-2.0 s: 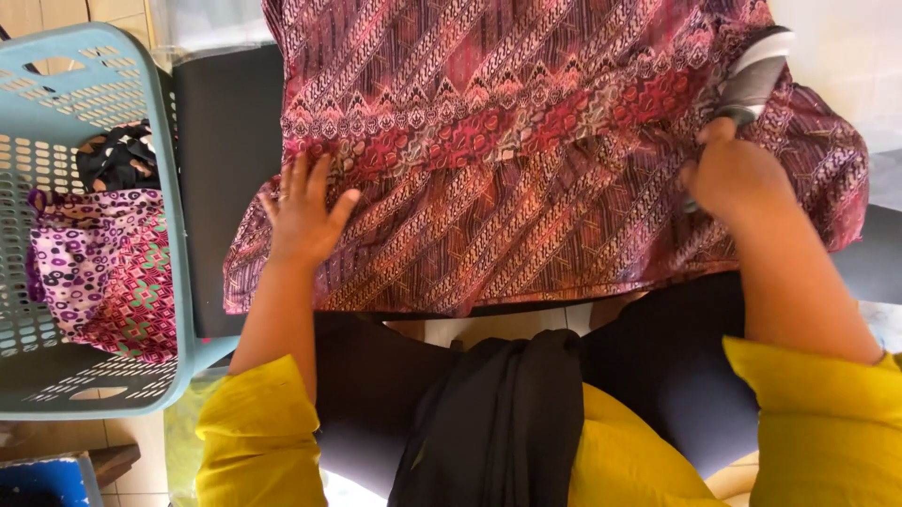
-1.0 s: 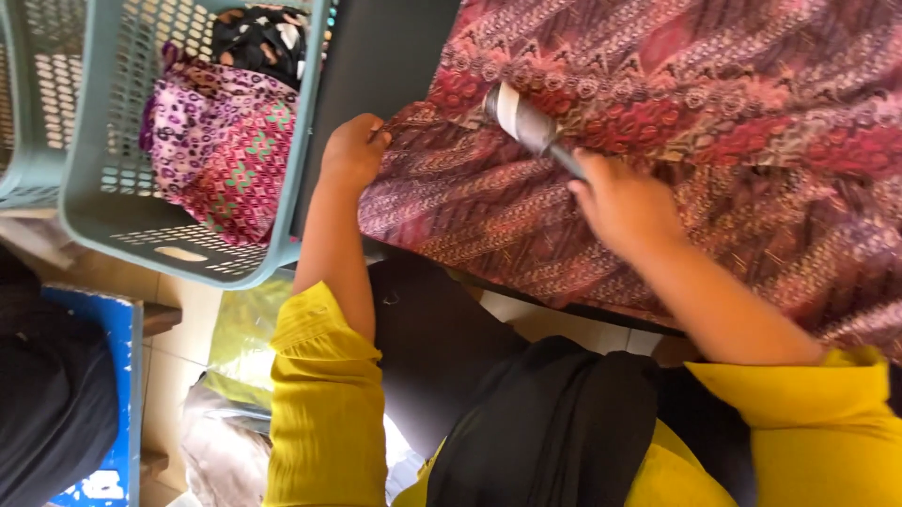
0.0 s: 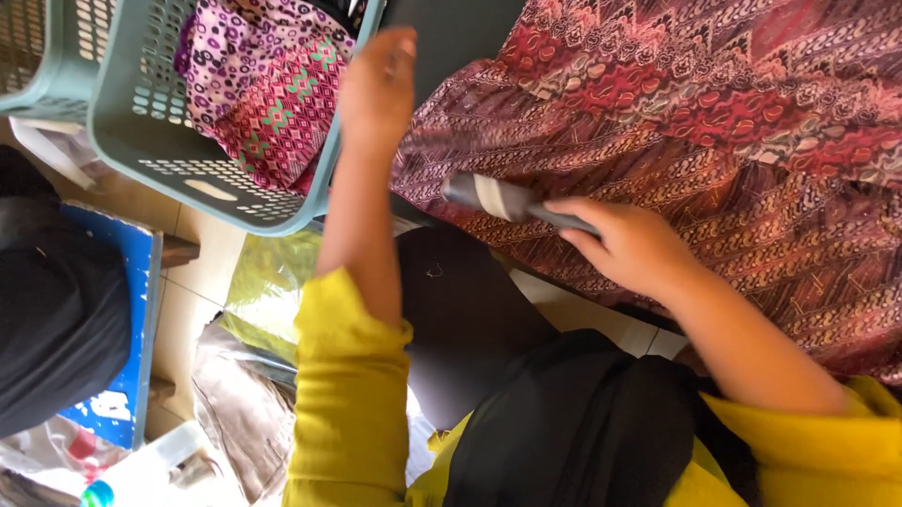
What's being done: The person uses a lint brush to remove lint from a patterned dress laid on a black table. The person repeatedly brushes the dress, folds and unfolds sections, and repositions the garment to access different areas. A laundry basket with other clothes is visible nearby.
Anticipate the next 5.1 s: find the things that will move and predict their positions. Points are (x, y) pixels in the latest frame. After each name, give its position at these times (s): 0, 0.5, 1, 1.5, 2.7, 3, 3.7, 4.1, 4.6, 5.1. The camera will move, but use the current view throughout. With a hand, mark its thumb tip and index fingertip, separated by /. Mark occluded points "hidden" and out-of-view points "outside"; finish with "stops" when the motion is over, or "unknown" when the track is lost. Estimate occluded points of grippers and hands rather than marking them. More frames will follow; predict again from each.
pink patterned batik dress: (691, 152) (691, 152) (691, 152) (677, 202) (774, 176) (777, 181) (814, 161) (807, 162) (770, 168) (765, 177)
lint roller with gray handle: (510, 203) (759, 126) (689, 143) (694, 172) (708, 336) (786, 222) (755, 252) (744, 322) (704, 299) (700, 309)
left hand: (406, 46)/(409, 33) (319, 255)/(290, 274) (565, 157)/(556, 140) (532, 136)/(521, 89) (532, 136)/(516, 94) (538, 133)/(520, 89) (615, 207)/(644, 151) (640, 208)/(644, 159) (585, 170)/(591, 113) (578, 168)/(587, 100)
right hand: (569, 235)/(547, 206) (772, 211)/(794, 174) (722, 228)/(731, 187) (746, 248)/(745, 204) (805, 349)/(763, 333) (863, 284)/(832, 253) (858, 302)/(816, 272) (844, 334)/(798, 315) (801, 320)/(753, 304) (792, 328)/(751, 312)

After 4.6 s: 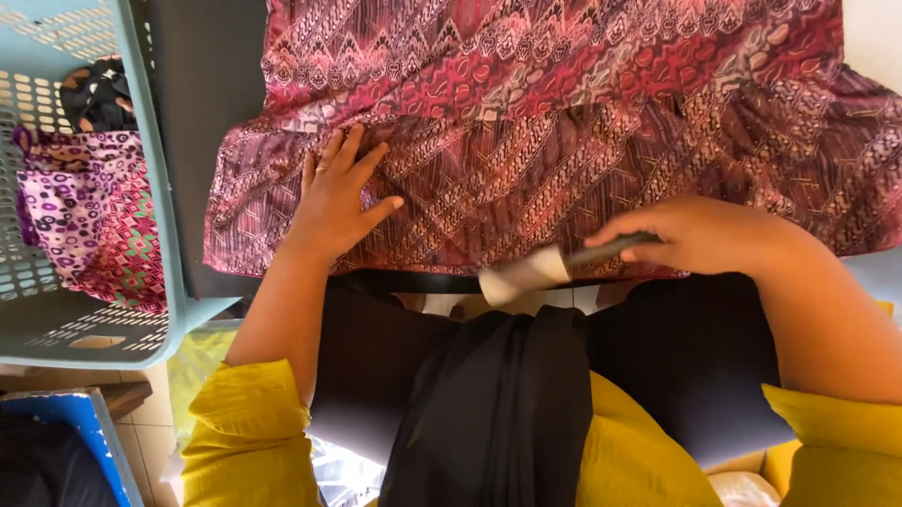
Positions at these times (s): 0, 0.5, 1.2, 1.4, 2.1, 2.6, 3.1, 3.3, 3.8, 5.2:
pink patterned batik dress: (550, 130) (550, 139) (537, 153) (547, 144) (540, 144) (550, 132) (543, 120) (543, 118) (546, 102) (543, 80)
lint roller with gray handle: (550, 268) (557, 275) (586, 145) (582, 251) (680, 117) (706, 169) (703, 213) (744, 151) (829, 97) (633, 25)
left hand: (399, 199)/(384, 144) (395, 199)/(374, 136) (398, 183)/(380, 139) (399, 183)/(379, 137) (391, 173)/(380, 137) (388, 166)/(379, 137) (384, 162)/(379, 136) (386, 165)/(379, 136) (388, 165)/(383, 136) (360, 168)/(350, 138)
right hand: (628, 254)/(592, 254) (631, 262)/(601, 258) (662, 192)/(639, 166) (666, 232)/(635, 225) (766, 166)/(745, 142) (790, 208)/(767, 188) (807, 223)/(777, 211) (845, 190)/(820, 162) (893, 145)/outside (756, 100)/(731, 82)

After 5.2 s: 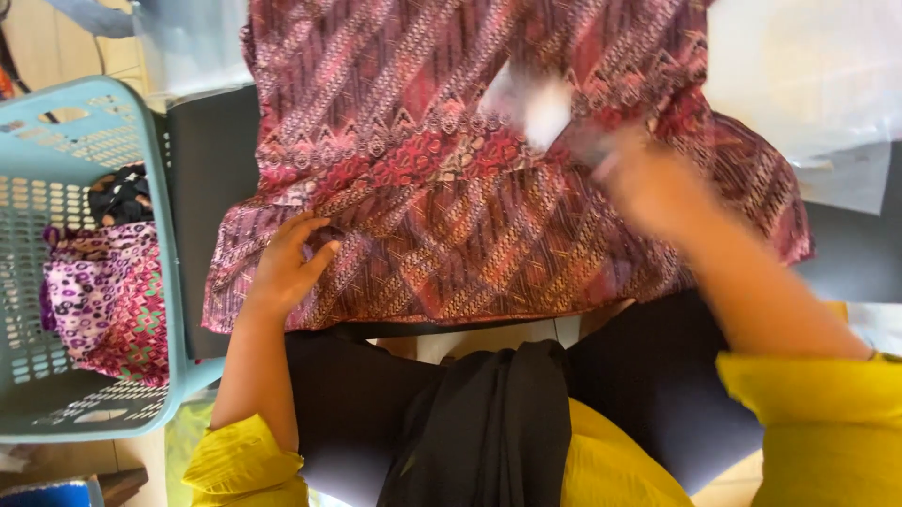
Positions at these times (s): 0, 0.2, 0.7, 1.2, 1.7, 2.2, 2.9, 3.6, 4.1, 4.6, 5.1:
pink patterned batik dress: (486, 162) (494, 161) (502, 145) (498, 146) (502, 128) (506, 125) (506, 142) (494, 132) (488, 113) (485, 84) (485, 93)
lint roller with gray handle: (547, 115) (546, 129) (470, 190) (415, 247) (396, 244) (378, 228) (417, 176) (478, 77) (524, 30) (516, 10) (530, 31)
left hand: (336, 248)/(327, 224) (330, 250)/(322, 228) (336, 247)/(327, 223) (373, 277)/(353, 239) (412, 303)/(400, 276) (332, 263)/(326, 250) (298, 238)/(285, 226) (288, 232)/(275, 221) (281, 234)/(281, 236) (275, 231)/(278, 237) (274, 234)/(272, 242)
right hand: (654, 163)/(634, 150) (606, 180)/(615, 165) (544, 227)/(567, 232) (509, 254)/(489, 238) (516, 258)/(468, 243) (466, 250)/(513, 285) (514, 246)/(494, 222) (522, 148)/(538, 126) (540, 109)/(547, 77) (442, 246)/(456, 220) (534, 142)/(566, 146)

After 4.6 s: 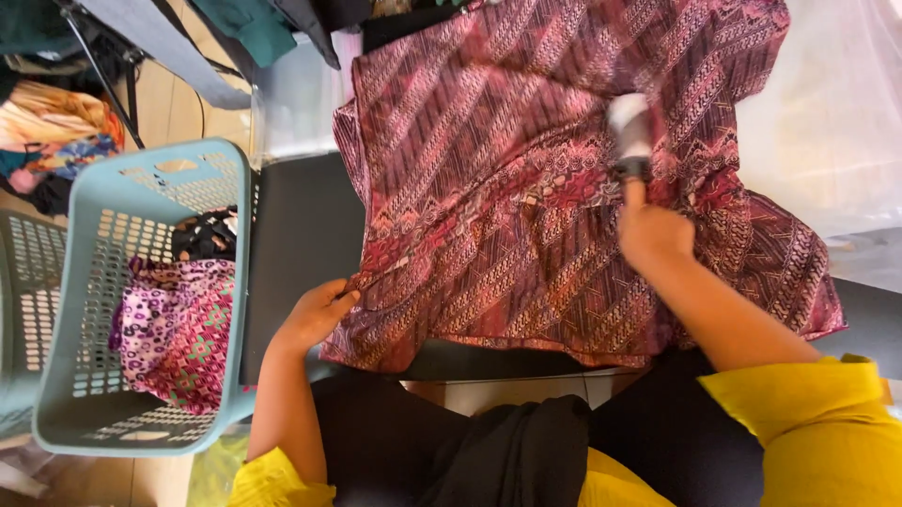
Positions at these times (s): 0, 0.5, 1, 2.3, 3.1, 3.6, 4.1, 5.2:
pink patterned batik dress: (557, 180) (554, 187) (556, 196) (477, 189) (455, 265) (525, 307) (484, 216) (436, 244)
lint roller with gray handle: (631, 144) (617, 149) (522, 225) (758, 84) stops
left hand: (358, 294)/(356, 300) (356, 297)/(348, 303) (366, 294)/(359, 306) (447, 311)/(457, 270) (488, 339)/(489, 318) (486, 435)/(507, 387) (331, 241)/(341, 220) (410, 314)/(383, 309)
right hand: (520, 322)/(529, 298) (605, 233)/(631, 237) (562, 260)/(576, 283) (531, 250)/(534, 235) (501, 317)/(500, 319) (530, 240)/(547, 210) (774, 164)/(755, 137) (670, 197)/(676, 155)

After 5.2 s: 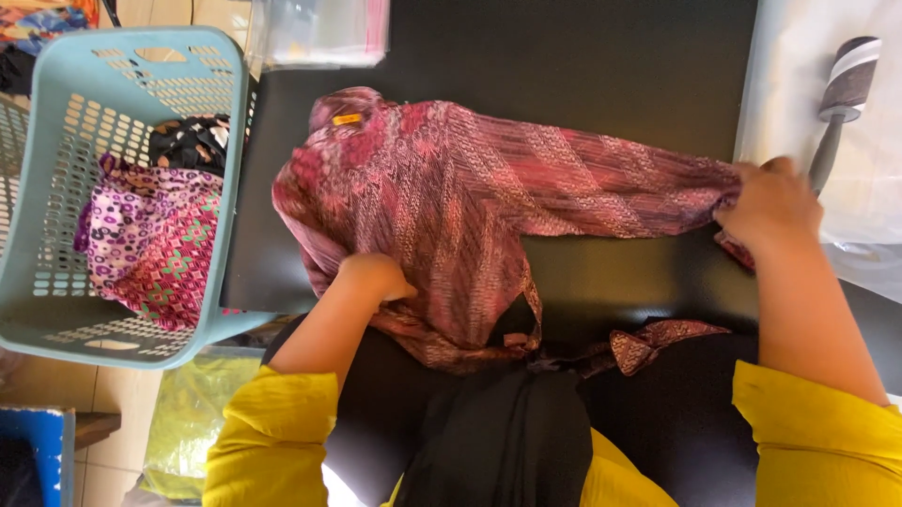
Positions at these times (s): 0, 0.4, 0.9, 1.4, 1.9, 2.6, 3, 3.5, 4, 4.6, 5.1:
pink patterned batik dress: (458, 218) (449, 229) (443, 240) (459, 244) (429, 249) (419, 253) (410, 258) (417, 254) (431, 260) stops
lint roller with gray handle: (843, 99) (843, 99) (843, 99) (843, 99) (628, 94) (458, 184) (587, 79) (574, 71) (479, 119) (508, 100) (511, 196)
left hand: (421, 290)/(389, 278) (433, 245)/(421, 184) (401, 242)/(358, 259) (445, 245)/(425, 186) (387, 235)/(370, 213) (356, 211)/(351, 206) (349, 213)/(342, 212) (370, 236)/(364, 224) (415, 239)/(402, 201) (425, 246)/(392, 195) (424, 248)/(394, 193)
right hand: (718, 210)/(733, 164) (666, 239)/(674, 225) (736, 165)/(762, 129) (757, 172)/(803, 141) (644, 202)/(667, 172) (512, 235)/(530, 234) (591, 140)/(597, 119) (589, 147)/(602, 134) (537, 176)/(534, 160) (540, 140)/(559, 181) (548, 205)/(597, 255)

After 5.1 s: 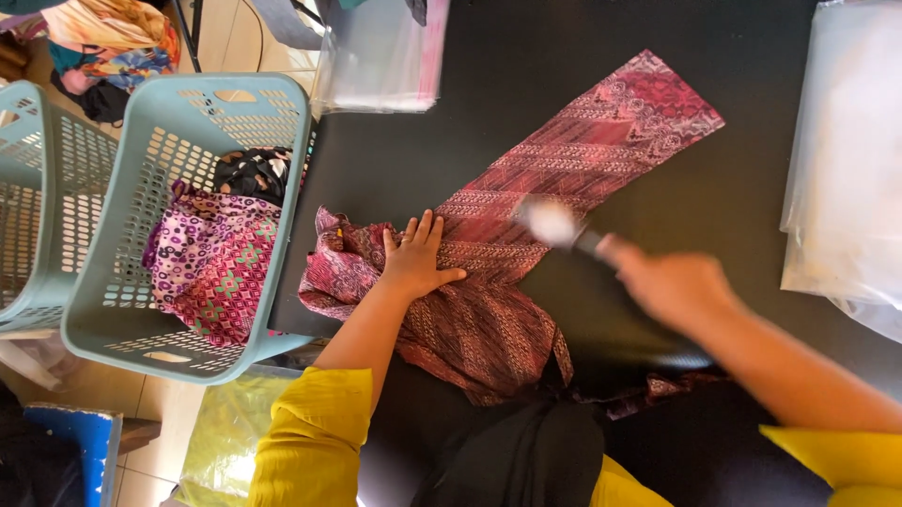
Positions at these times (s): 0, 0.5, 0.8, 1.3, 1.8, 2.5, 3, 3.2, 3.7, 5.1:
pink patterned batik dress: (476, 282) (472, 287) (477, 285) (474, 284) (474, 281) (469, 278) (469, 287) (469, 279) (462, 275) (651, 231)
lint roller with gray handle: (561, 228) (508, 275) (698, 146) (623, 167) (533, 240) (565, 199) (508, 273) (572, 202) outside (898, 115)
left hand: (467, 273)/(440, 220) (463, 275)/(439, 222) (464, 274)/(440, 222) (460, 275)/(439, 223) (457, 272)/(436, 222) (456, 272)/(436, 223) (453, 271)/(434, 218) (453, 268)/(435, 219) (404, 262)/(379, 225) (418, 256)/(443, 236)
right hand: (596, 239)/(642, 290) (584, 317)/(557, 293) (699, 220)/(715, 193) (646, 239)/(668, 220) (597, 281)/(595, 252) (614, 256)/(636, 238) (581, 300)/(567, 275) (623, 250)/(636, 227) outside (838, 145)/(849, 147)

